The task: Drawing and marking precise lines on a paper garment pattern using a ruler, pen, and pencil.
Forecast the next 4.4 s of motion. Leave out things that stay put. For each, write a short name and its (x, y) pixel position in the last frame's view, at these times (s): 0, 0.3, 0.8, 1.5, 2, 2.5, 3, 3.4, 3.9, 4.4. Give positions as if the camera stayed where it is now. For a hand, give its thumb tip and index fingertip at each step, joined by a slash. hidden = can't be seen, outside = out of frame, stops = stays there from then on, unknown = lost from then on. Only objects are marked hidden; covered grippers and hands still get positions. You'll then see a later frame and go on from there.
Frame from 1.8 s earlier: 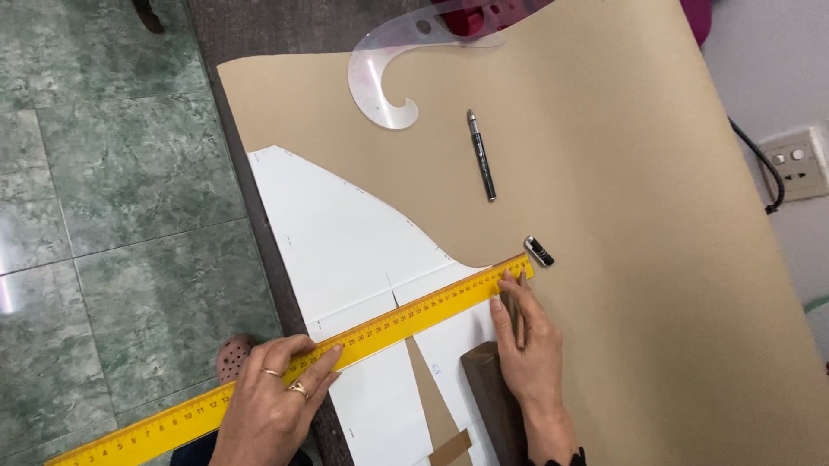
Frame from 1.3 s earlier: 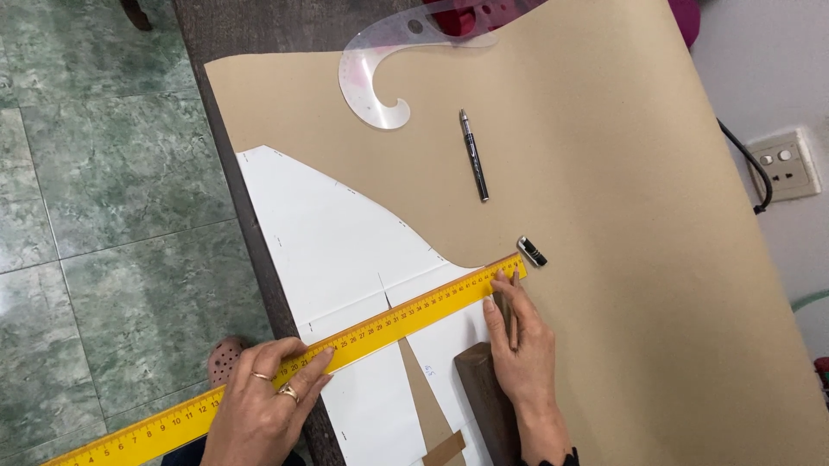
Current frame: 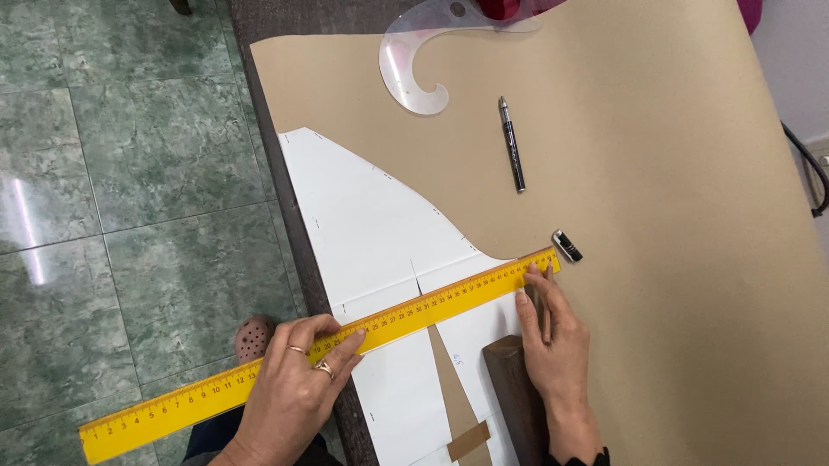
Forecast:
black pen: (512, 145) (512, 145) (512, 145) (512, 145) (510, 136) (582, 244) (487, 285) (472, 284) (473, 284) (581, 251)
wooden pencil: (547, 311) (547, 311) (547, 313) (465, 182) (472, 159) stops
left hand: (351, 357)/(363, 325) (353, 358)/(364, 327) (422, 371)/(425, 349) (433, 384)/(456, 332) (429, 384)/(455, 338) (446, 371)/(458, 338) (450, 371)/(456, 349) (449, 363)/(454, 341) (450, 366)/(457, 346) (453, 356)/(466, 317)
right hand: (519, 300)/(524, 276) (519, 300)/(525, 274) (519, 298)/(521, 277) (483, 215)/(469, 173) (517, 148)/(515, 134) (590, 239)/(537, 214) (453, 291)/(441, 288) (438, 293)/(432, 290) (439, 294)/(433, 292) (550, 247)/(539, 257)

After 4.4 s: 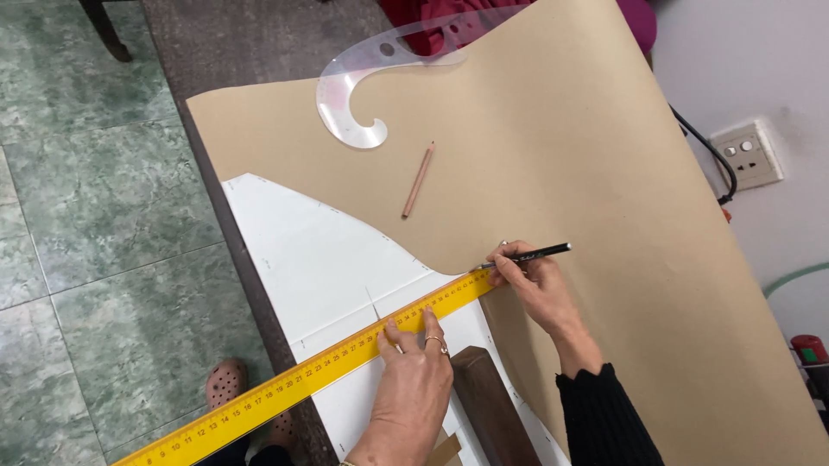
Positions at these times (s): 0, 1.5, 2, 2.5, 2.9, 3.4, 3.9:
long yellow ruler: (337, 360) (331, 369) (335, 360) (347, 355) (344, 359) (325, 234) (367, 186)
black pen: (525, 256) (482, 319) (488, 330) (488, 331) (483, 330) (591, 377) (363, 425)
left hand: (423, 370)/(432, 330) (426, 374)/(437, 334) (356, 389)/(384, 350) (341, 408)/(350, 356) (291, 424)/(277, 366) (227, 286)/(229, 244) (291, 190)/(313, 149)
right hand: (499, 255)/(491, 265) (463, 311)/(450, 303) (465, 315)/(456, 308) (467, 316)/(456, 305) (462, 316)/(453, 307) (580, 347)/(558, 315) (361, 401)/(364, 373)

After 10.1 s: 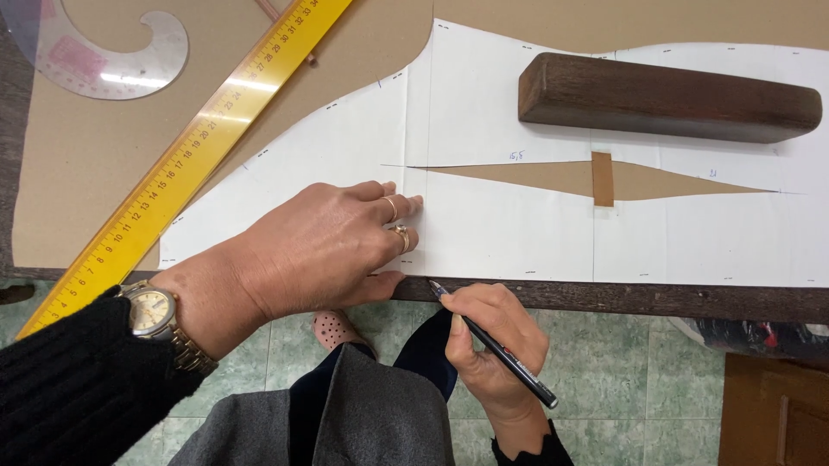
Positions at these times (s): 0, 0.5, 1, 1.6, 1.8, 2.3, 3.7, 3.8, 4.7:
black pen: (492, 344) (497, 344) (589, 334) (779, 73) (779, 63) (777, 61) (700, 95) (724, 52) (671, 70)
left hand: (397, 275)/(399, 243) (394, 281)/(391, 246) (391, 265)/(370, 255) (464, 262)/(460, 225) (538, 242)/(535, 223) (552, 244)/(565, 204) (657, 215)/(619, 193) (648, 217)/(616, 198) (626, 203)/(626, 172)
right hand: (459, 311)/(446, 303) (460, 312)/(446, 307) (559, 305)/(535, 287) (707, 105)/(730, 27) (729, 83)/(728, 24) (756, 80)/(708, 99) (680, 119)/(660, 124) (696, 76)/(670, 83) (653, 140)/(641, 68)

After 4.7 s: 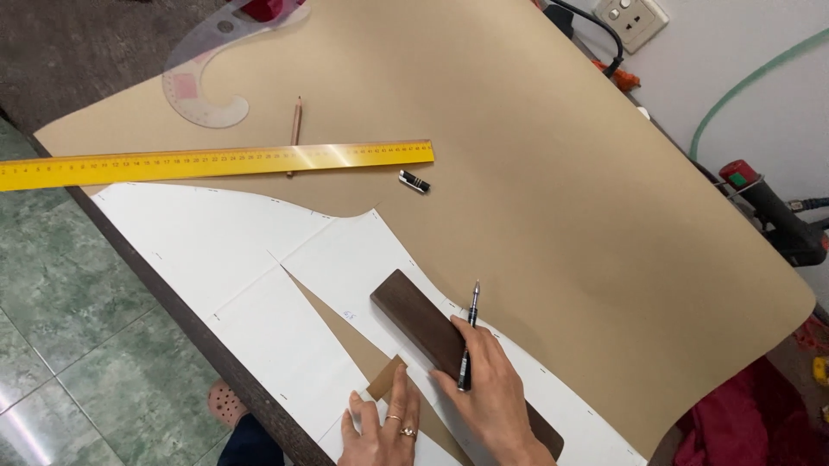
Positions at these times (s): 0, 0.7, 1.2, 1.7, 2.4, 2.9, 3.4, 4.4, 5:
long yellow ruler: (194, 164) (194, 164) (194, 164) (194, 164) (209, 171) (327, 394) (340, 448) (343, 444) (342, 441)
black pen: (470, 337) (496, 366) (561, 421) (456, 224) (500, 327) (548, 295) (487, 287) stops
dark wooden block weight: (456, 359) (468, 368) (513, 425) stops
left hand: (402, 407)/(412, 382) (404, 419)/(424, 388) (410, 417)/(426, 386) (352, 338)/(340, 371) (188, 186)/(184, 159) (299, 428)/(293, 406) outside/(318, 444) outside/(351, 440) outside/(349, 438)
right hand: (435, 372)/(454, 321) (464, 390)/(480, 346) (518, 462)/(534, 406) (436, 236)/(427, 226) (486, 332)/(474, 325) (519, 303)/(517, 287) (460, 330)/(456, 293) (457, 340)/(465, 290) (457, 338)/(463, 291)

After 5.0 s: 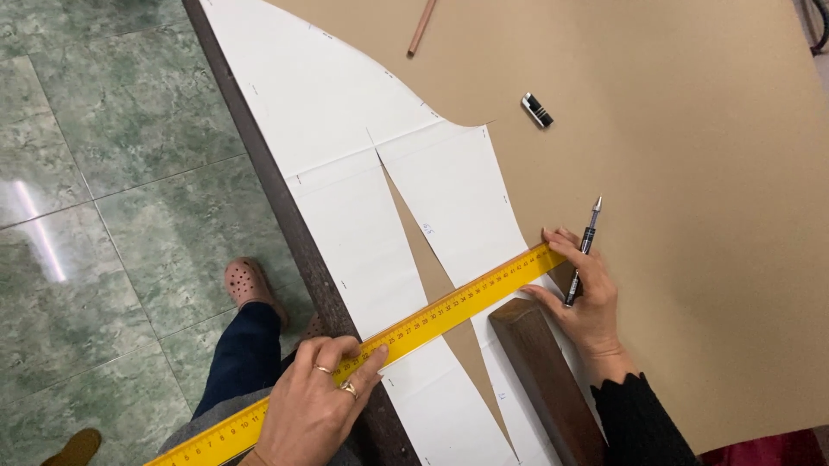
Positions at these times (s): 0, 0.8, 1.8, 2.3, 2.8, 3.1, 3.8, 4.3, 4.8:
black pen: (583, 252) (582, 253) (583, 252) (582, 255) (552, 272) (445, 314) (475, 292) (474, 284) (549, 244)
left hand: (374, 379)/(383, 346) (368, 383)/(379, 351) (404, 386)/(396, 355) (430, 386)/(442, 352) (435, 378)/(443, 354) (435, 373)/(443, 337) (436, 378)/(442, 354) (437, 379)/(438, 353) (440, 384)/(440, 360)
right hand: (521, 290)/(549, 243) (517, 290)/(548, 241) (518, 289)/(547, 240) (518, 291)/(548, 245) (553, 280)/(524, 242) (431, 324)/(413, 309) (457, 294)/(454, 295) (455, 285)/(453, 286) (538, 242)/(518, 236)

